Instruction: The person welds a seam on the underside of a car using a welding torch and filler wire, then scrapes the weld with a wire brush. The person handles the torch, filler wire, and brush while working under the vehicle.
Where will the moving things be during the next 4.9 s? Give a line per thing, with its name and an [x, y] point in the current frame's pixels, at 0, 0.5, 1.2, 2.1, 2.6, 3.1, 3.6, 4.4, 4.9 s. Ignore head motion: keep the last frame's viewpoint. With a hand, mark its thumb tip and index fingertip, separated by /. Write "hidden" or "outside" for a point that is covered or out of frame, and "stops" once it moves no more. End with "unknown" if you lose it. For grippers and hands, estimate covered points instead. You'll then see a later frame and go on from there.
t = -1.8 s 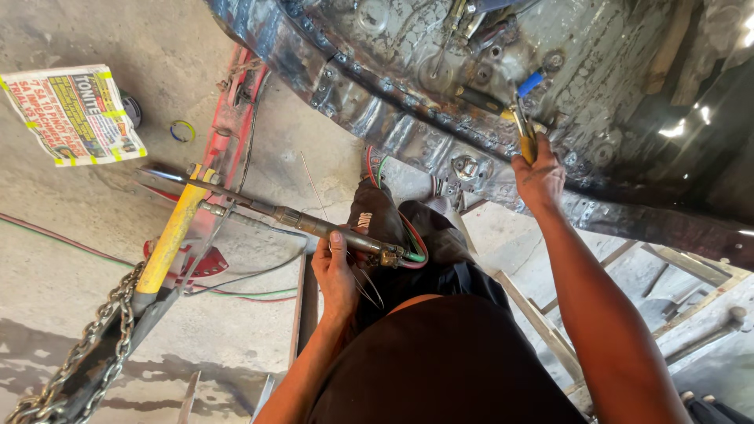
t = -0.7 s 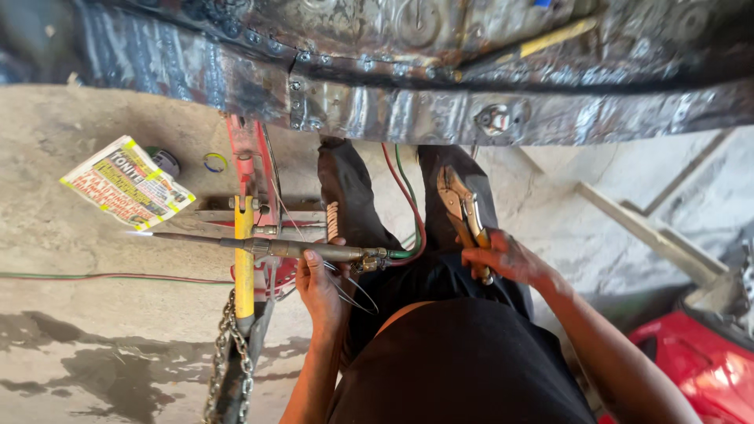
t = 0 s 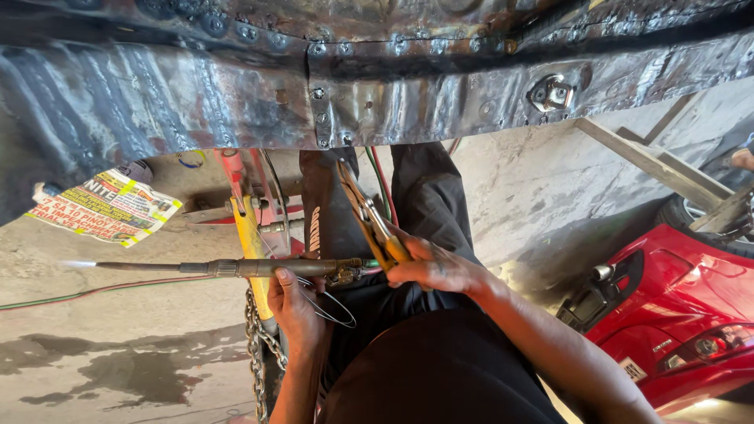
gas welding torch: [242, 269] [233, 266] [236, 263] [300, 288] [476, 181] [525, 174] [544, 206] [437, 212] [435, 206]
bent filler wire: [306, 291] [300, 290] [307, 289] [374, 306] [502, 265] [463, 269] [311, 233] [292, 208] [304, 209]
yellow-handled locking pliers: [370, 218] [366, 211] [366, 207] outside [532, 14] stops
left hand: [277, 270]/[302, 263] [273, 268]/[298, 261] [277, 265]/[300, 254] [338, 286]/[360, 266] [505, 211]/[517, 194] [480, 227]/[476, 193] [322, 257]/[325, 224] [287, 256]/[290, 239] [297, 257]/[297, 237]
right hand: [393, 277]/[372, 220] [392, 277]/[378, 213] [386, 267]/[372, 206] [514, 54]/outside [546, 278]/[523, 217] [563, 292]/[580, 215] [555, 354]/[582, 270] [491, 317]/[483, 245] [490, 315]/[486, 241]

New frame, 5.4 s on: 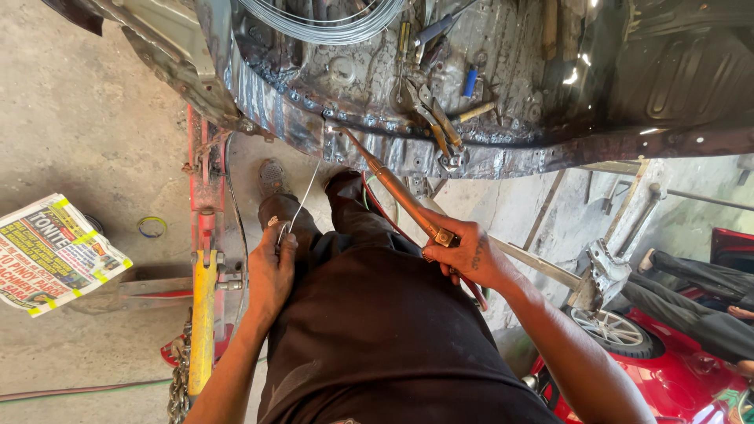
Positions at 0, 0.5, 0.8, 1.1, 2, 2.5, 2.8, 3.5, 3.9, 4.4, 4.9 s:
bent filler wire: [303, 200] [293, 186] [290, 191] [296, 193] [302, 197] [297, 200] [299, 193] [302, 198] [303, 200] stops

